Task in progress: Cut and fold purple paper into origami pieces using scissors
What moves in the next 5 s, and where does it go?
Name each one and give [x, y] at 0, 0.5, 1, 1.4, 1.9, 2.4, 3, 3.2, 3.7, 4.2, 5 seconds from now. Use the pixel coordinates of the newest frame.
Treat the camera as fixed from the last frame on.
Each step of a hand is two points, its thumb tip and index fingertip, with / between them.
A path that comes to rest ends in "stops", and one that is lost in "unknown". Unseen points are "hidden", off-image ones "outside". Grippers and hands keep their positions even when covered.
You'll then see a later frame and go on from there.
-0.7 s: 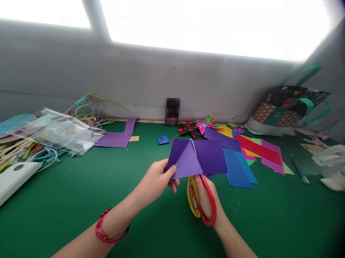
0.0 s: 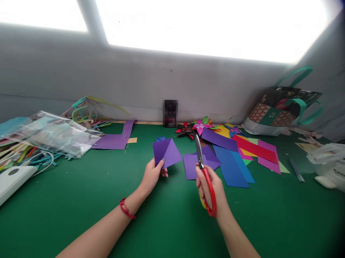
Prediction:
scissors with red and yellow handles: [203, 172] [231, 162] stops
folded purple paper: [167, 153] [168, 155] [167, 156] [169, 154] [176, 162] [178, 164] [177, 168] [177, 170] [172, 164] [176, 164] [182, 164]
left hand: [166, 159]/[165, 164] [166, 161]/[165, 166] [166, 162]/[165, 165] [167, 161]/[166, 165] [172, 167]/[171, 172] [169, 165]/[173, 161] [181, 175]/[180, 174] [179, 172]/[182, 180] [171, 164]/[178, 179] [176, 169]/[181, 182] [174, 165]/[178, 178]
right hand: [199, 170]/[197, 167] [230, 167]/[237, 158] [234, 165]/[238, 161] [202, 164]/[198, 159] [182, 167]/[181, 168] [185, 166]/[182, 164] [192, 161]/[184, 161] [185, 166]/[182, 168] [184, 166]/[182, 169] [184, 166]/[182, 172] [188, 163]/[185, 178]

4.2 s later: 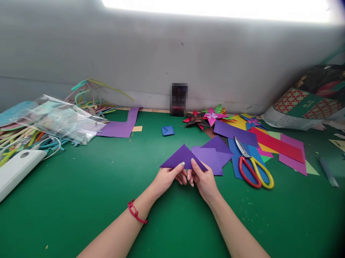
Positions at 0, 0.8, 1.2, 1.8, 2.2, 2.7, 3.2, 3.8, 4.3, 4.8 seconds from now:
folded purple paper: [184, 158] [190, 158] [190, 158] [190, 160] [188, 157] [188, 155] [187, 161] [192, 169] [189, 173] [187, 156]
left hand: [185, 163]/[188, 177] [181, 159]/[185, 173] [182, 160]/[184, 169] [187, 167]/[189, 167] [180, 159]/[184, 166] [182, 162]/[185, 160] [185, 165]/[188, 172] [174, 155]/[181, 155] [182, 163]/[192, 165] [178, 159]/[182, 150]
right hand: [193, 161]/[191, 167] [198, 157]/[194, 173] [199, 157]/[194, 178] [200, 156]/[194, 164] [206, 155]/[197, 150] [203, 157]/[202, 151] [195, 161]/[194, 161] [196, 161]/[192, 153] [197, 162]/[194, 150] [197, 164]/[193, 156]

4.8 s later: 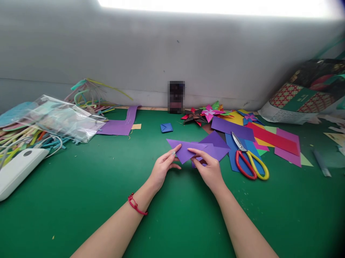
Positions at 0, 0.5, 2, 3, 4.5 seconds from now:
folded purple paper: [185, 150] [183, 158] [181, 155] stops
left hand: [175, 153]/[180, 145] [176, 154]/[179, 147] [178, 155]/[181, 149] [182, 158]/[186, 152] [180, 156]/[185, 151]
right hand: [194, 157]/[190, 150] [193, 162]/[187, 157] [185, 164]/[183, 159] [188, 158]/[189, 163] [186, 158]/[189, 163]

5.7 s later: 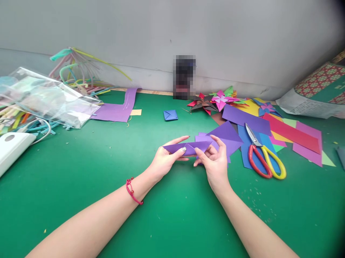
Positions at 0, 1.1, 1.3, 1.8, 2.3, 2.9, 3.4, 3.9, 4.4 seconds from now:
folded purple paper: [189, 148] [191, 151] [192, 150] [189, 154] [188, 153] [190, 153] [189, 155] [188, 154] [189, 153]
left hand: [187, 149]/[188, 137] [189, 151]/[190, 140] [191, 154]/[193, 154] [194, 159]/[191, 174] [191, 155]/[196, 178] [192, 156]/[195, 179] [191, 160]/[193, 180] [191, 157]/[193, 179] [188, 153]/[191, 180]
right hand: [198, 150]/[211, 139] [195, 152]/[196, 165] [196, 151]/[197, 165] [193, 156]/[202, 177] [192, 156]/[201, 176] [193, 155]/[200, 174] [193, 155]/[201, 176] [192, 154]/[200, 176] [190, 157]/[197, 175]

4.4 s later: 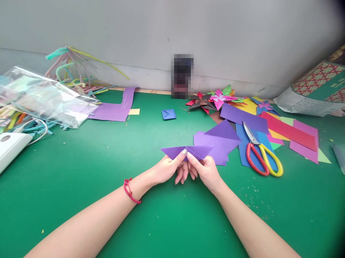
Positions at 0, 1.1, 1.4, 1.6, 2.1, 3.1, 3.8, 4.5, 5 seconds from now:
left hand: [186, 152]/[189, 179] [190, 159]/[192, 177] [190, 161]/[191, 178] [191, 161]/[191, 176] [191, 162]/[192, 178] [186, 151]/[188, 177] [189, 154]/[190, 170] [188, 154]/[188, 175] [187, 152]/[185, 178]
right hand: [188, 155]/[195, 173] [193, 153]/[195, 175] [191, 154]/[196, 177] [190, 154]/[196, 177] [190, 154]/[197, 178] [196, 150]/[194, 171] stops

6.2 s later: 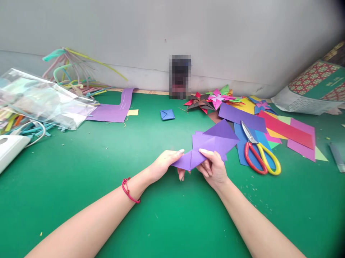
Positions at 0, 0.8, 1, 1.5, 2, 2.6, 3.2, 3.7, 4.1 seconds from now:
folded purple paper: [190, 160] [186, 151] [187, 151] [186, 160] [186, 159] [184, 152] [185, 152] [189, 153] [197, 156]
left hand: [181, 149]/[188, 172] [184, 149]/[183, 154] [187, 155]/[186, 161] [180, 147]/[181, 158] [178, 145]/[178, 156] [180, 145]/[181, 161] [183, 147]/[183, 164] [184, 151]/[183, 168] [179, 148]/[189, 166]
right hand: [201, 149]/[212, 171] [188, 153]/[187, 149] [191, 152]/[188, 142] [191, 156]/[184, 149] [191, 155]/[184, 148] [191, 156]/[188, 141] [193, 149]/[190, 150] [196, 146]/[200, 153] [200, 149]/[205, 154]

